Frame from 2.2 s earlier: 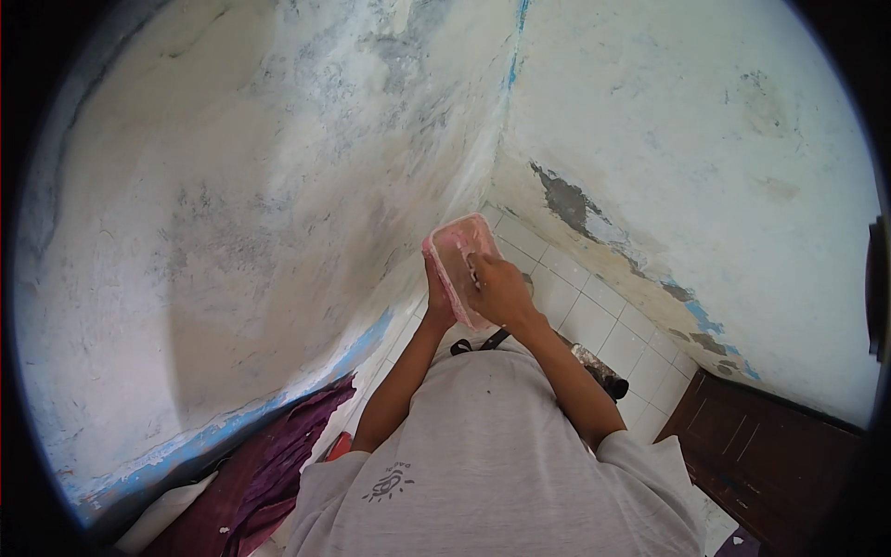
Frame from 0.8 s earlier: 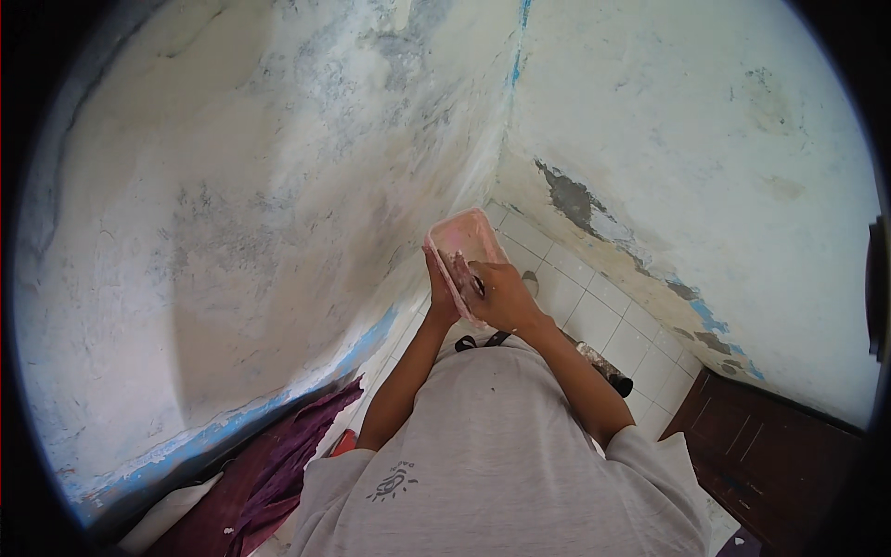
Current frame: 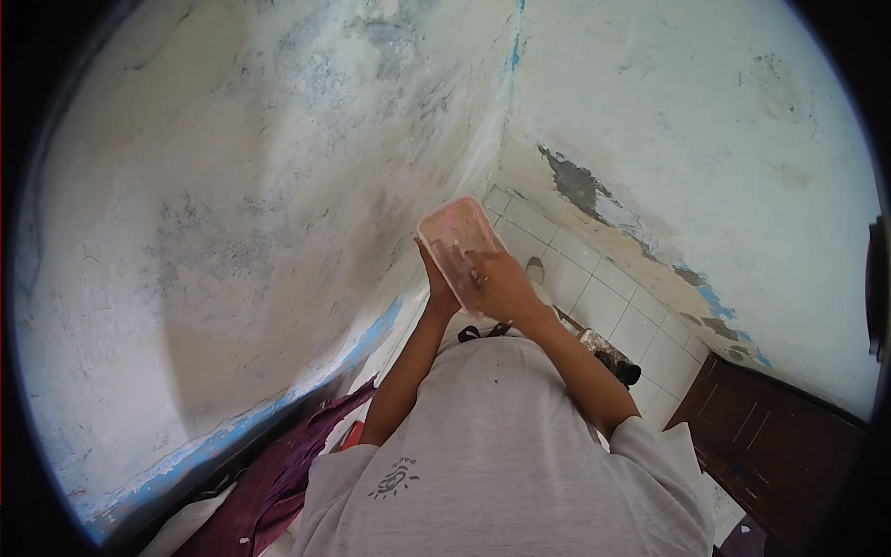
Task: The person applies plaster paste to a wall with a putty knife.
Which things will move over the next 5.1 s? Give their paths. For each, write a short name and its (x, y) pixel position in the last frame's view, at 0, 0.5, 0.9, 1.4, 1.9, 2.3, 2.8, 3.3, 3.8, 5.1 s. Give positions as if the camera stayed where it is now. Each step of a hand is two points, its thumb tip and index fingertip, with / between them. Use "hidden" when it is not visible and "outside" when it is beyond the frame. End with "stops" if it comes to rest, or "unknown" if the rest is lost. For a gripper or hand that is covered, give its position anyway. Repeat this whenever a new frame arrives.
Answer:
pink plastic plaster tub: (459, 251) (463, 253) (460, 247) (464, 250) (446, 267) (442, 274) (434, 281) (438, 274) (439, 278) (430, 294)
red putty knife: (462, 265) (483, 246) (460, 263) (486, 253) (472, 102) (475, 145) (405, 204) (441, 148) (445, 146) (434, 205)
left hand: (413, 242)/(454, 224) (413, 241)/(456, 217) (413, 239)/(457, 219) (415, 237)/(462, 218) (403, 258)/(437, 239) (399, 267)/(432, 249) (398, 267)/(431, 248) (397, 267)/(430, 249) (402, 265)/(435, 249) (392, 291)/(422, 272)
right hand: (470, 273)/(468, 256) (477, 262)/(481, 255) (474, 272)/(471, 255) (496, 261)/(493, 250) (475, 125)/(474, 123) (479, 164)/(475, 162) (448, 212)/(437, 195) (460, 178)/(450, 154) (457, 171)/(455, 159) (449, 209)/(445, 198)

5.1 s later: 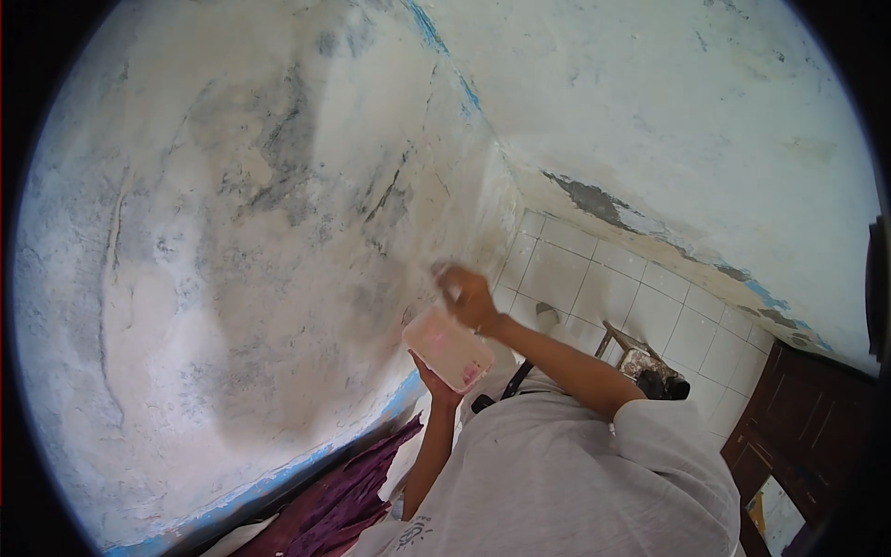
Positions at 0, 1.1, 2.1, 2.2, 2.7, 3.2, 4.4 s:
pink plastic plaster tub: (448, 348) hidden (454, 358) (454, 359) (457, 359) (460, 366) (455, 360)
red putty knife: (429, 273) (497, 211) (439, 208) (430, 240) (429, 219) (430, 248) (478, 276)
right hand: (444, 273)/(438, 264) (495, 214)/(495, 207) (441, 234)/(441, 223) (435, 262)/(434, 252) (439, 248)/(434, 234) (429, 274)/(432, 260) (503, 280)/(496, 270)

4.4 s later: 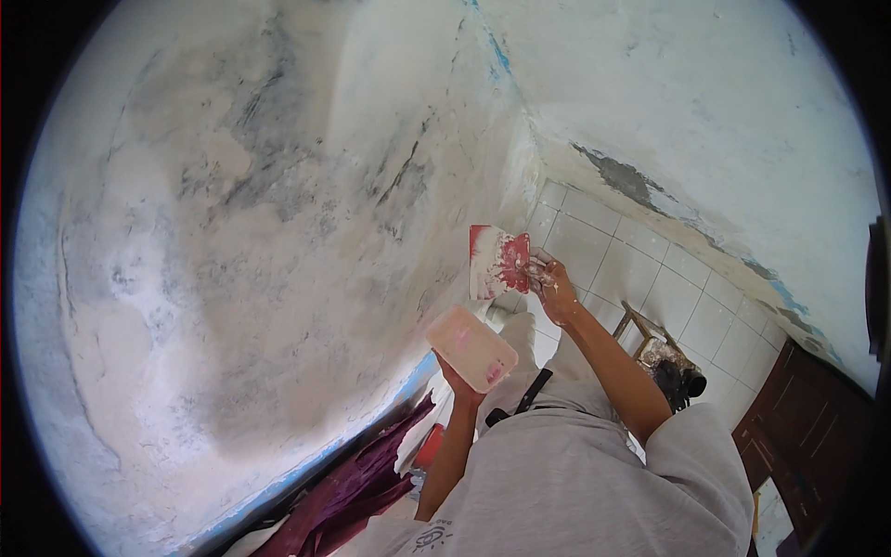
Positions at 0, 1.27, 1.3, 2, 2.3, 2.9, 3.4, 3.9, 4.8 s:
red putty knife: (500, 262) (487, 230) (482, 224) (466, 220) (486, 233) (508, 233) (453, 288) (430, 290) (462, 216)
right hand: (526, 268)/(519, 255) (495, 237)/(489, 227) (489, 231)/(483, 222) (473, 223)/(470, 217) (494, 238)/(492, 231) (506, 242)/(506, 234) (469, 294)/(467, 282) (443, 307)/(441, 296) (458, 221)/(459, 216)

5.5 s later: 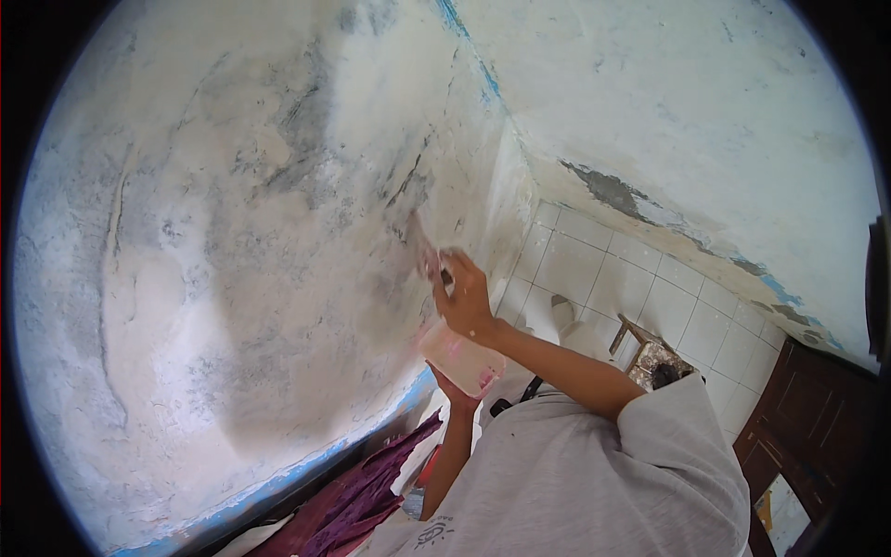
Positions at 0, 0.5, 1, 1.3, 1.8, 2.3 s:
red putty knife: (426, 252) (437, 213) (496, 208) (402, 283) (416, 237) (454, 215)
right hand: (439, 267)/(437, 252) (445, 232)/(444, 218) (487, 218)/(484, 213) (430, 290)/(428, 276) (416, 253)/(418, 242) (457, 214)/(455, 204)

